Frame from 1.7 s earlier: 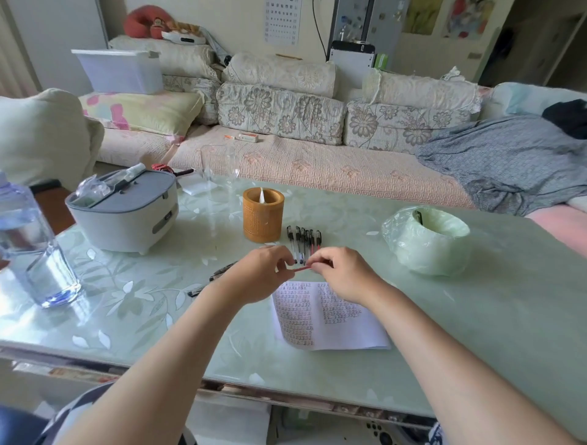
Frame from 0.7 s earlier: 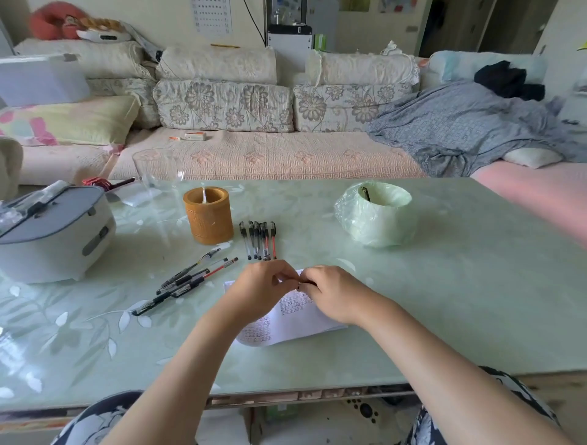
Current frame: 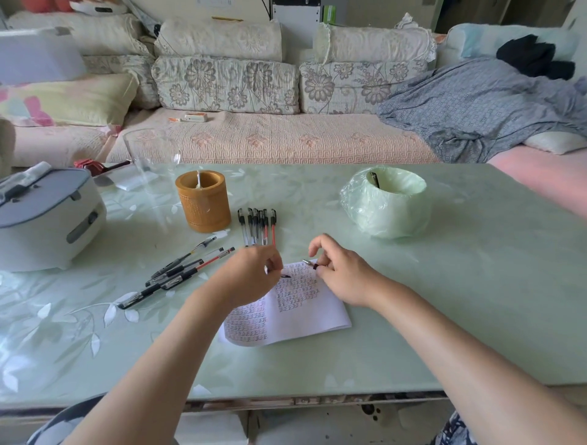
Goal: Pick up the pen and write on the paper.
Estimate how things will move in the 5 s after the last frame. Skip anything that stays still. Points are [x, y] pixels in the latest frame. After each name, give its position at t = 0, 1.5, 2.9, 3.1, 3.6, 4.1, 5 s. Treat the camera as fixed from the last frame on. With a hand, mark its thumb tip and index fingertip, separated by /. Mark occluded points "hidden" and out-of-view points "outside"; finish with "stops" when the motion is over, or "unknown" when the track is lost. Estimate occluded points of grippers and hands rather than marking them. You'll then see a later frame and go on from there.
red gel pen with black cap: [316, 266] [342, 288] [345, 292] [345, 291] [344, 288] [335, 272] [314, 258]
left hand: [276, 270]/[280, 268] [306, 292]/[284, 274] [308, 292]/[284, 274] [308, 293]/[284, 275] [308, 292]/[284, 274] [282, 284]/[280, 280] [275, 258]/[281, 260]
right hand: [321, 268]/[309, 260] [310, 300]/[318, 299] [312, 302]/[322, 300] [313, 303]/[321, 302] [314, 303]/[323, 300] [322, 268]/[303, 254] [311, 261]/[303, 259]

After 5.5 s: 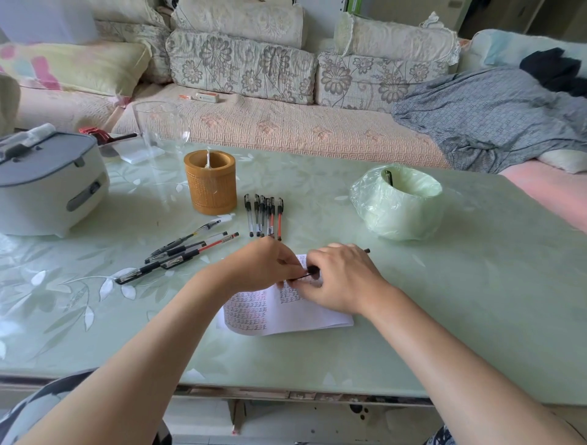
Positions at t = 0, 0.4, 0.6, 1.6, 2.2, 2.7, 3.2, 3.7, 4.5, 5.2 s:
red gel pen with black cap: [328, 266] [330, 279] [312, 274] [296, 223] [285, 225] stops
red gel pen with white label: [201, 250] [201, 250] [201, 250] [201, 250] [199, 245] [236, 242] [274, 268] [316, 268] [332, 256] [341, 264]
left hand: [303, 270]/[299, 279] [308, 288]/[306, 292] [298, 271]/[294, 275] [209, 239]/[213, 233] [199, 237]/[212, 240] [249, 240]/[256, 233] [279, 267]/[283, 259] [299, 266]/[301, 265] [300, 257]/[298, 256] [292, 274]/[286, 263]
right hand: [295, 281]/[317, 278] [288, 290]/[327, 293] [289, 284]/[304, 274] [305, 237]/[308, 240] [283, 223]/[284, 227] [272, 237]/[264, 238] [297, 266]/[289, 260] [305, 264]/[307, 272] [307, 255]/[307, 262] [316, 267]/[306, 254]

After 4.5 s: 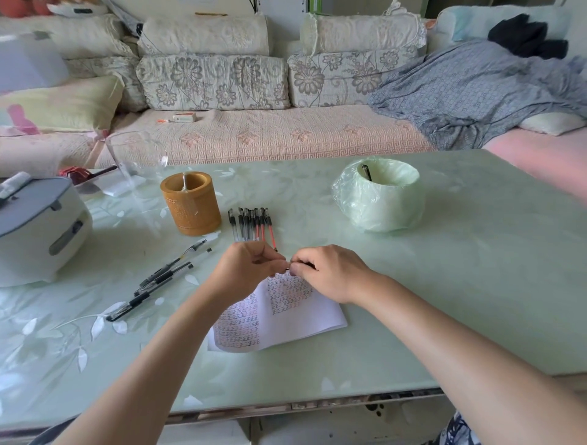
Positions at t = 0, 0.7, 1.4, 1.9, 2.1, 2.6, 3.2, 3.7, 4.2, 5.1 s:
red gel pen with white label: [304, 264] [316, 270] [335, 277] [333, 284] [334, 287] [335, 288] [337, 285] [335, 289] [340, 272] [302, 261]
left hand: [285, 266]/[282, 265] [280, 284]/[273, 274] [300, 288]/[283, 272] [303, 289]/[283, 272] [303, 289]/[283, 272] [303, 290]/[283, 272] [303, 290]/[283, 272] [303, 290]/[283, 272] [292, 287]/[282, 272] [264, 273]/[269, 268]
right hand: [290, 263]/[293, 270] [301, 273]/[290, 262] [308, 294]/[314, 291] [305, 297]/[315, 296] [308, 299]/[316, 297] [310, 301]/[319, 298] [310, 301]/[318, 297] [309, 303]/[317, 300] [309, 285]/[313, 281] [300, 266]/[292, 261]

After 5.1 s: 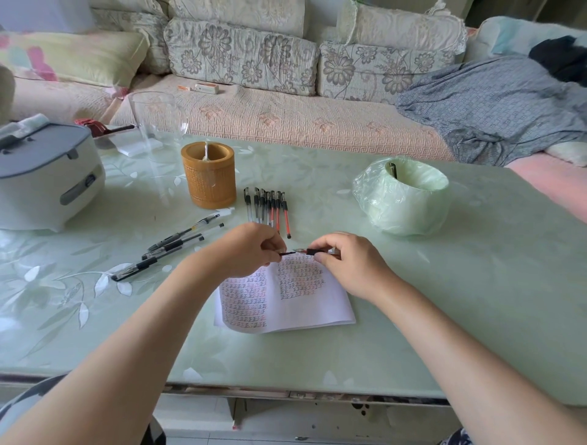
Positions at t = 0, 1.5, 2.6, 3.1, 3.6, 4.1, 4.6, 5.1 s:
red gel pen with white label: [323, 250] [304, 239] [289, 215] [295, 214] stops
black gel pen with clear barrel: [157, 258] [157, 258] [167, 250] [192, 238] [244, 242] [287, 267] [325, 269] [348, 265]
left hand: [278, 257]/[283, 252] [284, 230]/[279, 241] [187, 236]/[194, 237] [230, 221]/[231, 221] [240, 242]/[240, 237] [287, 272]/[289, 264] [308, 263]/[309, 259] [304, 259]/[306, 260]
right hand: [316, 255]/[308, 249] [323, 256]/[309, 236] [295, 226]/[302, 229] [245, 226]/[239, 217] [288, 234]/[283, 233] [300, 269]/[291, 261] [308, 265]/[311, 271] [312, 256]/[319, 261]

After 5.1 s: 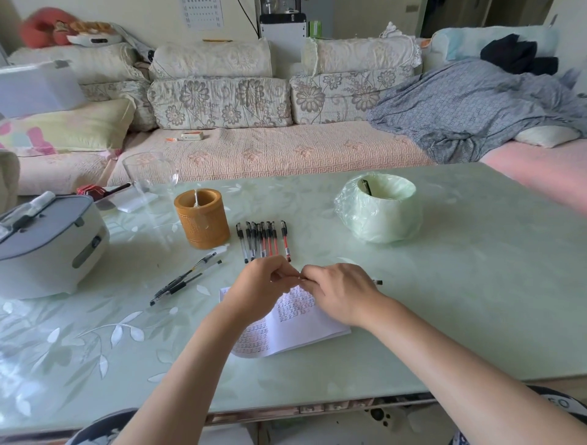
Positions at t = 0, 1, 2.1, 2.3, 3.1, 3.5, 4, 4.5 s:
black gel pen with clear barrel: [330, 281] [325, 277] [341, 294] [342, 295] [342, 294] [341, 295] [348, 283] [330, 292]
left hand: [295, 281]/[296, 282] [306, 293]/[295, 283] [313, 298]/[295, 284] [313, 298]/[294, 283] [314, 297]/[295, 282] [314, 298]/[294, 282] [312, 298]/[295, 282] [292, 294]/[288, 289]
right hand: [301, 277]/[309, 281] [317, 283]/[310, 278] [317, 307]/[323, 306] [319, 308]/[327, 304] [319, 308]/[328, 305] [318, 309]/[325, 307] [321, 299]/[331, 295] [331, 275]/[310, 268]

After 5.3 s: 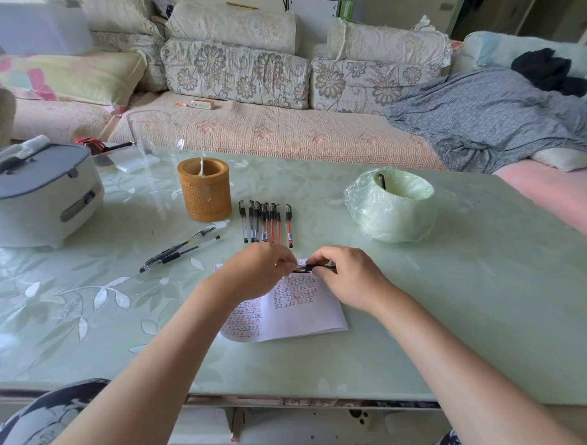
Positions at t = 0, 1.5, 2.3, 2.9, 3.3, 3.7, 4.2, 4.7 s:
black gel pen with clear barrel: [323, 268] [282, 231] [297, 225] stops
black gel pen with clear barrel: [190, 249] [190, 249] [196, 247] [240, 245] [262, 261] [294, 286] [313, 282] [327, 282]
left hand: [291, 261]/[294, 268] [249, 222]/[246, 213] [211, 231]/[223, 228] [267, 240]/[268, 225] [246, 264]/[249, 271] [285, 285]/[289, 272] [286, 277]/[288, 279] [288, 272]/[294, 273]
right hand: [314, 269]/[307, 265] [309, 253]/[299, 250] [305, 234]/[303, 244] [277, 232]/[272, 244] [314, 250]/[306, 250] [311, 280]/[302, 278] [296, 273]/[297, 285] [301, 274]/[299, 274]

